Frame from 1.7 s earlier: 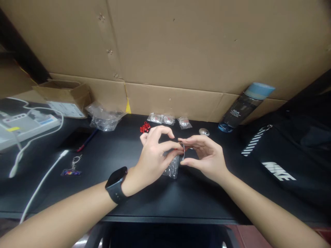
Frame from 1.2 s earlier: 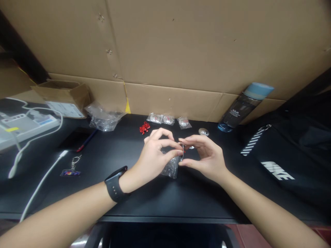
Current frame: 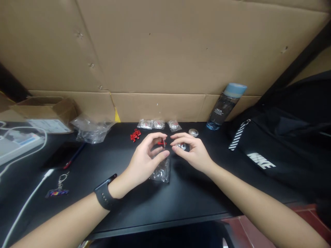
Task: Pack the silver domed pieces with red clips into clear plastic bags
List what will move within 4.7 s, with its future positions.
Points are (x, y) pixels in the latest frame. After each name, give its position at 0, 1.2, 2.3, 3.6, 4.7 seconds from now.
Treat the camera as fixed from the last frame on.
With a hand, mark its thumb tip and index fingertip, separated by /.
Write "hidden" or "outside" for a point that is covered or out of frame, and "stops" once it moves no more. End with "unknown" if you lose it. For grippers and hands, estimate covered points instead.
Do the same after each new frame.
silver domed piece with red clip: (163, 143) (167, 147) (170, 146) (159, 148) (160, 142)
silver domed piece with red clip: (182, 146) hidden (179, 146) (178, 147) (176, 140)
left hand: (168, 151)/(166, 138) (168, 154)/(169, 142) (165, 153)/(171, 145) (157, 146)/(160, 150) (157, 140)/(157, 142)
right hand: (174, 148)/(171, 145) (178, 145)/(178, 147) (177, 138)/(175, 137) (183, 144)/(178, 146) (181, 139)/(179, 140)

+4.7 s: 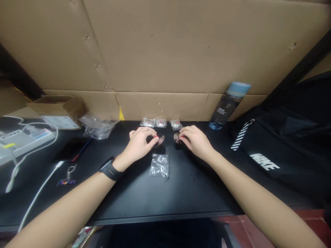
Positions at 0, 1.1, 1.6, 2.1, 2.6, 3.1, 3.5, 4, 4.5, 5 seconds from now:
silver domed piece with red clip: (161, 140) (170, 143) (166, 143) (166, 144) (167, 144) (167, 146) (167, 162) (175, 158) (177, 156) (175, 154)
silver domed piece with red clip: (177, 138) (171, 142) (168, 144) (167, 145) (169, 144) (168, 146) (169, 161) hidden hidden hidden
small clear plastic bag: (160, 165) (160, 165) (160, 165) (160, 165) (160, 165) (160, 165) (159, 167) (160, 159) (162, 160) (163, 158)
left hand: (158, 138)/(158, 140) (167, 141)/(167, 143) (166, 141)/(166, 142) (166, 140)/(165, 142) (166, 140)/(165, 142) (158, 145)/(161, 145) (159, 167)/(165, 155) (155, 160)/(158, 152) (154, 157)/(162, 156) (154, 158)/(163, 158)
right hand: (181, 137)/(180, 139) (173, 148)/(172, 139) (172, 148)/(167, 140) (169, 153)/(168, 139) (168, 152)/(167, 137) (170, 155)/(165, 140) (170, 170)/(160, 155) (181, 164)/(169, 158) (182, 162)/(170, 159) (181, 160)/(172, 162)

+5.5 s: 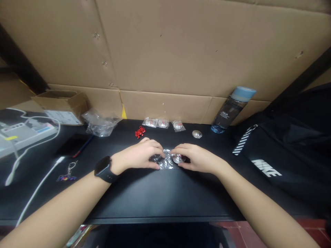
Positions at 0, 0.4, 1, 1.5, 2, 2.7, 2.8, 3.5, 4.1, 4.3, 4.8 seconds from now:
silver domed piece with red clip: (177, 158) (178, 157) (171, 157) (170, 157) (169, 157) (168, 151) (168, 150) (166, 150) (166, 148) (165, 148) (163, 144)
small clear plastic bag: (164, 160) (166, 159) (163, 160) (163, 159) (162, 157) (165, 147) stops
left hand: (161, 169)/(165, 159) (160, 169)/(165, 159) (160, 169)/(164, 160) (157, 167)/(162, 158) (157, 159)/(160, 155) (160, 160)/(168, 157) (161, 165)/(170, 160) (161, 168)/(168, 160) (161, 163)/(169, 162) (157, 162)/(168, 160) (156, 162)/(170, 160)
right hand: (180, 164)/(170, 156) (179, 164)/(173, 160) (174, 164)/(169, 156) (174, 163)/(170, 153) (175, 160)/(172, 154) (171, 156)/(178, 150) (171, 154)/(177, 150) (172, 153)/(169, 152) (171, 148)/(171, 148) (170, 148)/(170, 145) (168, 147)/(168, 139)

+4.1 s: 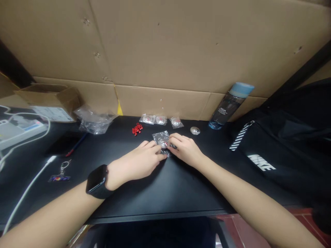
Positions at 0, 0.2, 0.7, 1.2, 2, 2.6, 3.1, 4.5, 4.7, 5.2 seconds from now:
silver domed piece with red clip: (164, 145) (163, 145) (161, 141) (158, 138) (158, 136) (161, 135) (159, 137) (162, 140) (163, 139) (165, 138)
left hand: (160, 161)/(167, 159) (156, 159)/(167, 157) (154, 159)/(169, 157) (152, 160)/(166, 155) (152, 158)/(164, 151) (151, 158)/(163, 151) (151, 159)/(164, 152) (156, 145)/(156, 148) (155, 144)/(155, 147) (158, 142)/(156, 145)
right hand: (170, 145)/(169, 145) (168, 145)/(168, 142) (166, 144)/(167, 136) (160, 142)/(161, 135) (165, 138)/(159, 130) (163, 138)/(160, 132) (164, 137)/(161, 131) (170, 143)/(169, 145) (172, 143)/(172, 144) (172, 138)/(173, 143)

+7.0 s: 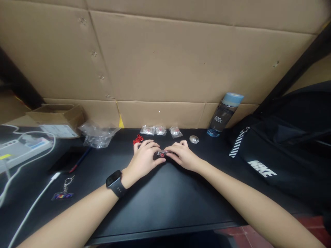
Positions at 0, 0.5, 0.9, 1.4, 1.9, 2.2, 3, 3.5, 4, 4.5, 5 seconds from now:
silver domed piece with red clip: (162, 154) (165, 149) (167, 146) (167, 147) (165, 148) (165, 146) hidden hidden hidden hidden hidden
small clear plastic bag: (162, 153) (165, 150) (167, 146) (167, 147) (165, 148) (167, 146) (166, 151) (191, 130) (187, 131) (177, 132) (175, 131)
left hand: (164, 158)/(162, 154) (165, 155)/(163, 156) (163, 152)/(163, 155) (163, 152)/(163, 157) (163, 153)/(162, 153) (161, 149)/(161, 150) (163, 150)/(164, 151) (157, 153)/(160, 154) (158, 158)/(163, 158) (160, 160)/(164, 160) (162, 163)/(169, 154)
right hand: (167, 154)/(164, 152) (170, 151)/(167, 145) (175, 144)/(174, 141) (174, 144)/(174, 140) (173, 145)/(172, 140) (174, 144)/(172, 138) (169, 153)/(168, 153) (192, 128)/(191, 129) (190, 127)/(191, 127) (181, 132)/(181, 132) (189, 136)/(187, 131)

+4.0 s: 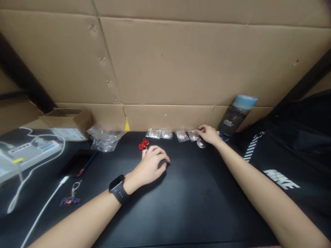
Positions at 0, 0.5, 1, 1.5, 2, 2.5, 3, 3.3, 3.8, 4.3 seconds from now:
small clear plastic bag: (194, 135) (183, 135) stops
left hand: (165, 164)/(169, 164) (167, 166)/(171, 166) (168, 169)/(175, 159) stops
right hand: (197, 131)/(198, 130) (188, 135)/(187, 135) (196, 141)/(194, 135) (199, 151)/(196, 145) (205, 152)/(198, 144) (205, 149)/(200, 143) (205, 149)/(200, 144) (205, 149)/(200, 145) (205, 151)/(200, 144) (206, 150)/(203, 147)

